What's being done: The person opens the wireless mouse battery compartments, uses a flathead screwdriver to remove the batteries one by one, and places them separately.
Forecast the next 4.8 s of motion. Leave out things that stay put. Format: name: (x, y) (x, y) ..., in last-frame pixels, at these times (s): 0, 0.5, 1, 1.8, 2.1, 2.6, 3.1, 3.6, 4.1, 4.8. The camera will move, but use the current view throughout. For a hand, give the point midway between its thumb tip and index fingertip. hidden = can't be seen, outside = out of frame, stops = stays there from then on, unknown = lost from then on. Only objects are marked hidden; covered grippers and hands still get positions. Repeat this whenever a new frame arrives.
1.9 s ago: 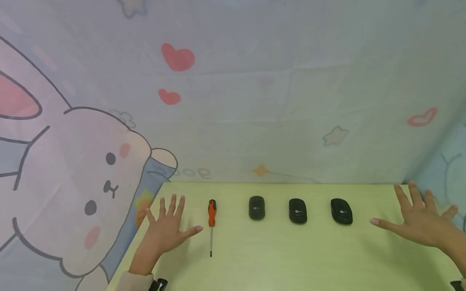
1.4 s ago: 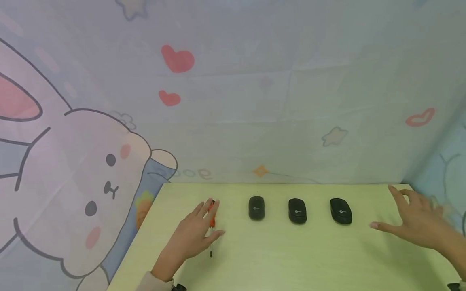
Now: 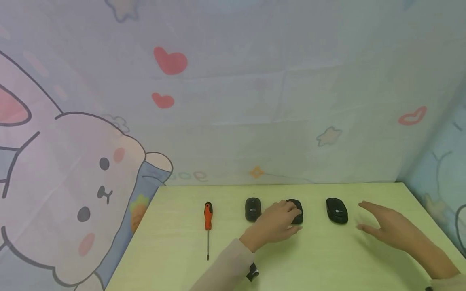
black wireless mouse: (337, 211) (337, 211) (337, 211) (338, 212) (339, 212) (340, 212) (342, 207) (333, 211) (313, 221) (289, 240)
left hand: (295, 215) (311, 211) (324, 211) (329, 213) (330, 211) (330, 209) (333, 204) (325, 206) (306, 208) (283, 223)
right hand: (349, 212) (342, 213) (338, 214) (334, 212) (334, 211) (335, 210) (337, 203) (329, 203) (310, 207) (286, 220)

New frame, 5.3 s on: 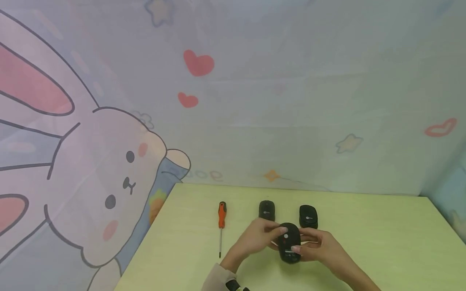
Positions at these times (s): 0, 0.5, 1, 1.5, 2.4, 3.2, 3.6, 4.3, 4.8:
black battery cover: hidden hidden hidden hidden hidden hidden (289, 230) (282, 223) (265, 215)
left hand: (283, 226) (280, 225) (281, 223) (286, 224) (287, 224) (287, 226) (283, 221) (274, 213) (256, 205)
right hand: (289, 232) (284, 235) (284, 233) (285, 233) (285, 233) (283, 237) (284, 239) stops

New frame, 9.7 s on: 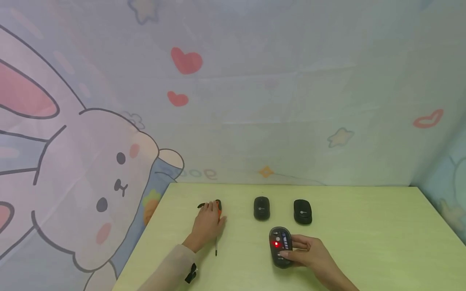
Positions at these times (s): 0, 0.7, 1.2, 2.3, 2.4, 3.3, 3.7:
orange and black screwdriver: (218, 217) (217, 215) (224, 211) (246, 208) (248, 208) (269, 211) (276, 213)
left hand: (220, 205) (217, 205) (225, 203) (244, 186) (246, 185) (267, 198) (274, 206)

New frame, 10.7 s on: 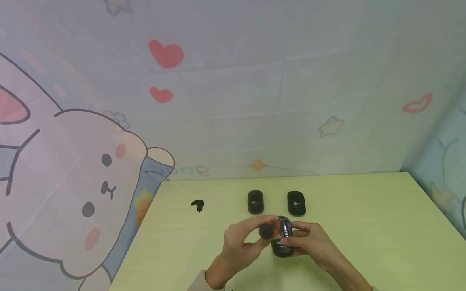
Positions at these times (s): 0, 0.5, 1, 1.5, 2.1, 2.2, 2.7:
black wireless mouse: (282, 237) (283, 236) (282, 238) (281, 241) (279, 246) (278, 246) (276, 250)
orange and black screwdriver: (275, 229) (275, 231) (269, 218) (258, 205) (257, 196) stops
left hand: (271, 222) (271, 227) (263, 208) (252, 190) (249, 176) stops
right hand: (277, 227) (278, 226) (278, 227) (276, 232) (273, 236) stops

